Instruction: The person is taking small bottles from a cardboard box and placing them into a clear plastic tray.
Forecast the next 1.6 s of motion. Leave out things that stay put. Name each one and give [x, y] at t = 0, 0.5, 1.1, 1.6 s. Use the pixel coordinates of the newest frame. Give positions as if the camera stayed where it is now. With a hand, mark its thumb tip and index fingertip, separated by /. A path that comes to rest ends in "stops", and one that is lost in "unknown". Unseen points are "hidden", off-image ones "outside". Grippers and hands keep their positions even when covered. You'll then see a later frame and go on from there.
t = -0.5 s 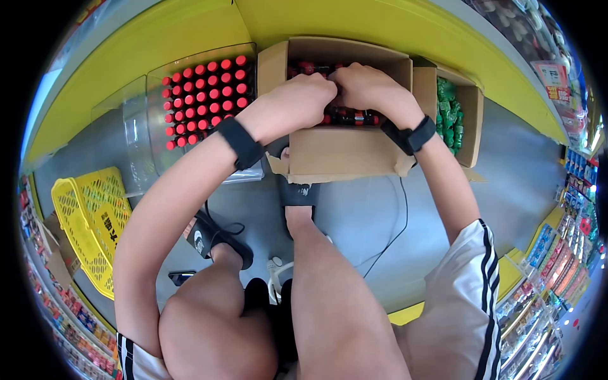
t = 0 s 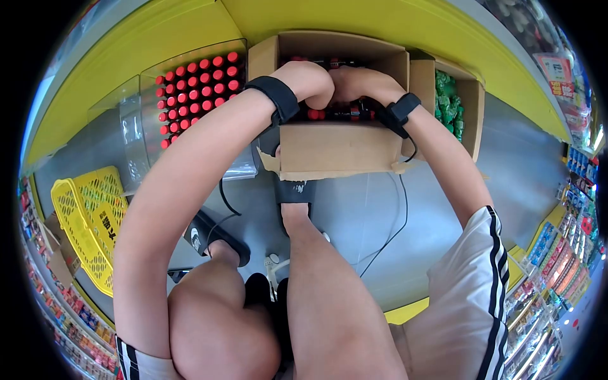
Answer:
left hand: [301, 96]/[308, 95] [300, 98]/[306, 94] [316, 99]/[317, 87] [306, 96]/[311, 84]
right hand: [321, 102]/[325, 92] [337, 97]/[341, 87] [356, 88]/[353, 77] [358, 96]/[347, 83]

